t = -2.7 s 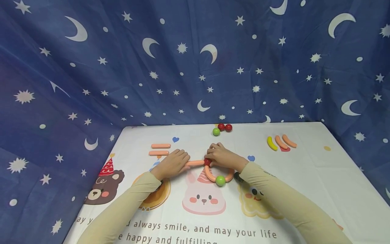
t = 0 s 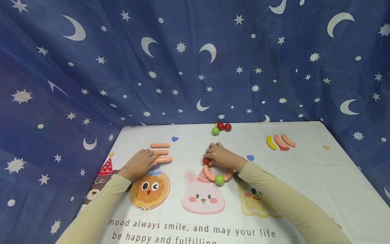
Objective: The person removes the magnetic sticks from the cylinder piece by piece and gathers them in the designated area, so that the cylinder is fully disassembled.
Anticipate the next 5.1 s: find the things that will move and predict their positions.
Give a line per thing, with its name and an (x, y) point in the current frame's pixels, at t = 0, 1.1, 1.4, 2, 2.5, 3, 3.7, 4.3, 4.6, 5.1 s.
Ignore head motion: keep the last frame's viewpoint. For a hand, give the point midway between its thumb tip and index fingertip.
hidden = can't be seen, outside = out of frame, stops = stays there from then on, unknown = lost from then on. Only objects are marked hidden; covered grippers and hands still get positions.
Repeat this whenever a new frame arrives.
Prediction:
left hand: (158, 160) (151, 161) (152, 162) (161, 157) (195, 164) (217, 178) (220, 180) (217, 176) stops
right hand: (206, 162) (206, 162) (206, 162) (212, 158) (227, 165) (230, 175) (228, 174) stops

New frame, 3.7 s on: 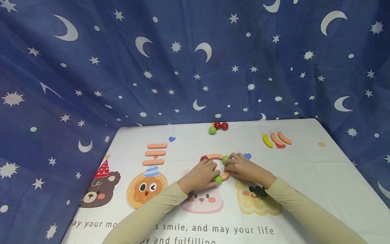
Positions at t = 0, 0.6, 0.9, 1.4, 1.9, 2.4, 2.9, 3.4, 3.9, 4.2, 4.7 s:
curved pink magnetic stick: (227, 175) (226, 172) (226, 171) (226, 172) (227, 173) (229, 173) (241, 166) (264, 156) (277, 156) stops
right hand: (226, 173) (225, 171) (225, 171) (225, 172) (228, 171) (233, 171) (245, 167) (269, 160) (281, 159) stops

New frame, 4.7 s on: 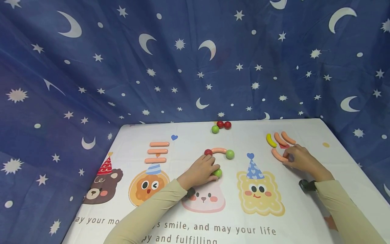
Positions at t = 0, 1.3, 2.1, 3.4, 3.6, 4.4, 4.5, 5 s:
curved pink magnetic stick: (219, 150) (219, 150) (211, 151) (208, 153) stops
green magnetic ball: (218, 174) (218, 173) (219, 174) (224, 173) (224, 174) (224, 173) (224, 173) (229, 171)
green magnetic ball: (230, 155) (230, 155) (221, 152) (216, 151) stops
left hand: (217, 174) (210, 167) (207, 171) (207, 174) stops
right hand: (283, 161) (232, 166) (219, 173) (222, 174) (222, 174) (222, 172) (222, 172) (228, 171)

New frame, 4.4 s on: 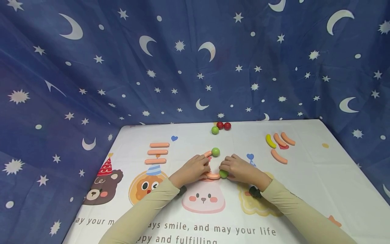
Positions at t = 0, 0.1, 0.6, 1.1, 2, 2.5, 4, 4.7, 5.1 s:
green magnetic ball: (224, 174) (223, 173) (229, 171) (235, 167) (237, 141) (240, 125) stops
green magnetic ball: (215, 152) (215, 152) (215, 153) (215, 152) (215, 153) (214, 152) (208, 153) stops
right hand: (222, 173) (222, 173) (227, 172) (235, 167) (240, 141) (236, 148) (220, 172) (222, 174) (223, 176)

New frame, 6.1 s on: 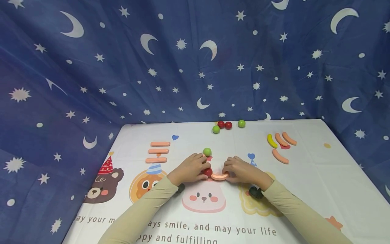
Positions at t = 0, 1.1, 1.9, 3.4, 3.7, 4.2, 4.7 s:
curved pink magnetic stick: (220, 177) (225, 168) (249, 155) (291, 153) stops
right hand: (224, 177) (230, 170) (255, 159) (296, 157) (297, 159) (295, 157) (289, 151)

